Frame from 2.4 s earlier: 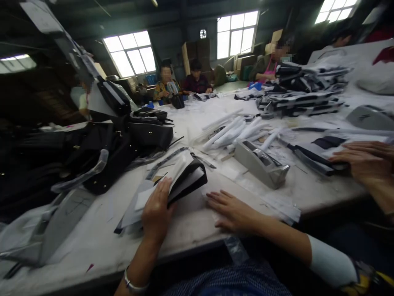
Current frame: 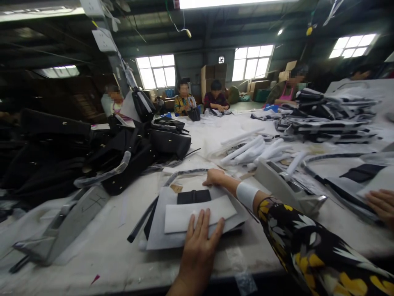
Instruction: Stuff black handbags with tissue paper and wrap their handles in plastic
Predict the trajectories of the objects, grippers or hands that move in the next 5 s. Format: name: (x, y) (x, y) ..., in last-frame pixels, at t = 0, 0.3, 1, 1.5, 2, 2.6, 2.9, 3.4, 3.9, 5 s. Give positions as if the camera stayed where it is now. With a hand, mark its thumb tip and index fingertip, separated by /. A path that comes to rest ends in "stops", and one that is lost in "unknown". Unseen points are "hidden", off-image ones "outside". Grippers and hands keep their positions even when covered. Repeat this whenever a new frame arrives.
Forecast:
translucent white wrapping strip: (220, 192) (218, 183) (224, 197) (226, 216) (224, 217) (229, 228) (230, 230) (230, 232) (233, 246) (238, 231)
left hand: (213, 235)/(223, 220) (213, 235)/(223, 220) (213, 234)/(223, 219) (218, 235)/(220, 218) (219, 236)/(228, 222) (221, 240)/(228, 224) (219, 238)/(226, 222) (223, 233)/(228, 220) (222, 234)/(229, 220) (232, 254)/(237, 245)

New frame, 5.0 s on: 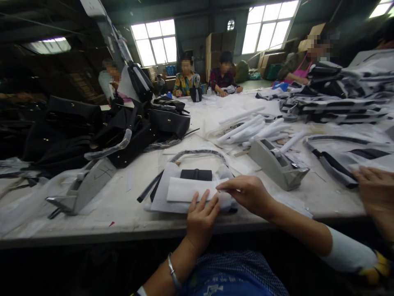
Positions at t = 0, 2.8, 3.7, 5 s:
translucent white wrapping strip: (223, 192) (222, 186) (222, 191) (220, 184)
left hand: (217, 209)/(222, 203) (211, 204)/(219, 193) (212, 202)/(219, 197) (214, 202)/(220, 197)

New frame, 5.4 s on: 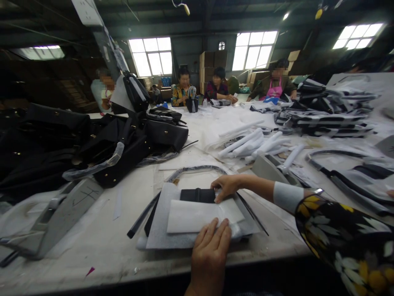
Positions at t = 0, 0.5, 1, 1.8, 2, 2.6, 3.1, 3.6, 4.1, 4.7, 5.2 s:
black handbag with white padding: (196, 211) (196, 211) (196, 208) (194, 201) (195, 201) (185, 194) (184, 192) (184, 193) (182, 191) (188, 187) (210, 200)
translucent white wrapping strip: (227, 209) (227, 209) (227, 206) (224, 192) (226, 192) (210, 174) (208, 171) (207, 171) (205, 169) (210, 168) (233, 183)
translucent white wrapping strip: hidden hidden hidden hidden hidden hidden (261, 199) (232, 234) (212, 239) (216, 242) (215, 256)
left hand: (224, 237)/(231, 230) (225, 237)/(231, 229) (188, 235)/(202, 220) (178, 231)/(190, 213) (179, 234)/(190, 214) (173, 222)/(172, 203) (173, 219)/(170, 201) (172, 219)/(167, 200) (170, 218)/(166, 200) (172, 213)/(173, 193) (193, 221)/(204, 206)
right hand: (218, 207)/(212, 195) (214, 191)/(211, 189) (236, 230)/(217, 217) (214, 235)/(213, 220) (202, 239)/(201, 225) (258, 202)/(251, 193) (260, 191)/(259, 195) (224, 236)/(219, 209) (199, 232)/(194, 211) (199, 233)/(195, 210) (209, 251)/(198, 237)

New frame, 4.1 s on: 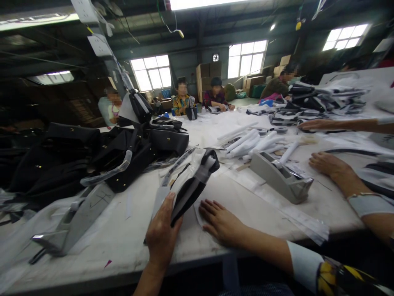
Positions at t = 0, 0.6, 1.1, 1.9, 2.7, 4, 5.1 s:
black handbag with white padding: (185, 186) (190, 181) (205, 188) (219, 203) stops
translucent white wrapping strip: (204, 167) (208, 165) (228, 176) hidden (245, 194) stops
translucent white wrapping strip: (215, 230) (219, 232) (217, 241) (189, 191) (193, 206) (211, 235) (215, 231)
left hand: (176, 213)/(172, 195) (178, 208)/(177, 188) (196, 213)/(205, 199) (215, 230)/(221, 218) (218, 230)/(222, 218) (208, 236)/(212, 220) (208, 236)/(213, 221)
right hand: (203, 225)/(198, 207) (203, 225)/(198, 205) (211, 237)/(201, 226) (184, 180)/(187, 178) (195, 210)/(187, 215) (222, 245)/(211, 234) (227, 236)/(217, 223)

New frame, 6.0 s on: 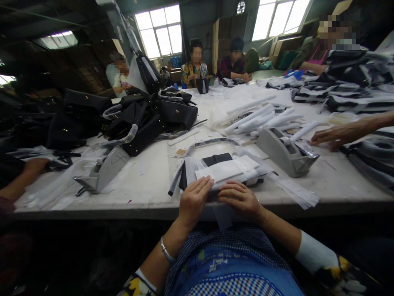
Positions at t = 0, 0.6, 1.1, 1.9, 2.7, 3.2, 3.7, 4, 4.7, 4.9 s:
translucent white wrapping strip: (219, 197) (216, 201) (216, 210) (208, 175) (207, 192) (208, 194) (213, 210) (208, 214) (214, 223) (217, 218)
right hand: (227, 201)/(219, 201) (224, 214)/(214, 211) (226, 227)/(214, 225) (199, 167)/(200, 170) (221, 213)/(210, 207) (216, 213)/(207, 206) (221, 214)/(214, 207) (218, 217)/(208, 213) (222, 229)/(208, 227) (227, 222)/(212, 220)

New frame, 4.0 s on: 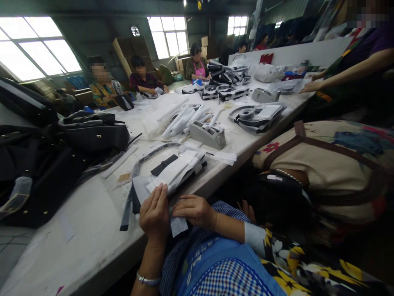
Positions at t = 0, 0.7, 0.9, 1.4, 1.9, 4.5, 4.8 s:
translucent white wrapping strip: (176, 219) (182, 222) (182, 215) (164, 187) (161, 189) (156, 190) (156, 190)
left hand: (164, 196)/(165, 185) (162, 201)/(166, 188) (162, 203)/(166, 190) (161, 203)/(164, 197) (155, 205)/(158, 193) unknown
right hand: (181, 214)/(173, 218) (185, 220)/(174, 228) (187, 211)/(174, 219) (168, 183)/(159, 188) (159, 186)/(160, 184) (212, 123)/(215, 130) (206, 128)/(212, 132)

